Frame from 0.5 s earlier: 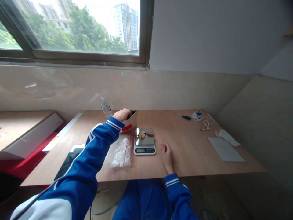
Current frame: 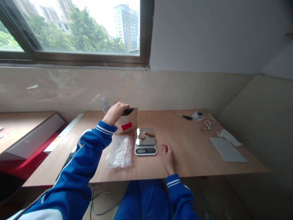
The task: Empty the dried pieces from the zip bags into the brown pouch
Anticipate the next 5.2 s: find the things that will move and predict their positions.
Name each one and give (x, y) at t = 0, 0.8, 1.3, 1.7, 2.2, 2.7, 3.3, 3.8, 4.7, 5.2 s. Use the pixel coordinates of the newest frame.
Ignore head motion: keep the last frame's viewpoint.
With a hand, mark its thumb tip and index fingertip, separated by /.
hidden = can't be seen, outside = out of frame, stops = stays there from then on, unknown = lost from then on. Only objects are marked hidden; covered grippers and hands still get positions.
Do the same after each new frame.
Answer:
dark brown dried piece: hidden (150, 139) (151, 140) (151, 139) (151, 139) (151, 139) (151, 139) (151, 139) (152, 139) (172, 149)
large tan dried slice: hidden (148, 149) (143, 139) stops
small tan dried slice: hidden hidden hidden hidden hidden hidden hidden hidden (138, 124) (146, 136)
left hand: (126, 111)/(130, 111) (149, 141)/(150, 137) (141, 133)/(141, 134) (139, 135)/(139, 135) (128, 146)/(130, 143) (124, 150)/(124, 146) (125, 108)/(130, 106) unknown
right hand: (165, 147)/(162, 146) (154, 140)/(152, 136) (151, 139)/(152, 138) (160, 144)/(159, 142) (162, 148)/(161, 146) (160, 148)/(157, 144) (159, 145)/(158, 143) (159, 145)/(158, 144) (153, 140)/(156, 140) (172, 148)/(175, 147)

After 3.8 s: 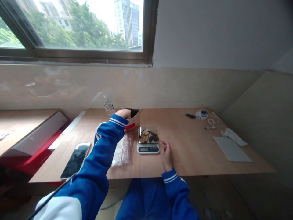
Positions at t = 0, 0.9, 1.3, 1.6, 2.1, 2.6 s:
dark brown dried piece: (154, 138) (155, 138) (175, 147) stops
small tan dried slice: hidden (142, 122) (149, 135) (153, 137) stops
right hand: (162, 143)/(161, 143) (156, 139)/(159, 138) (175, 146)/(179, 146) stops

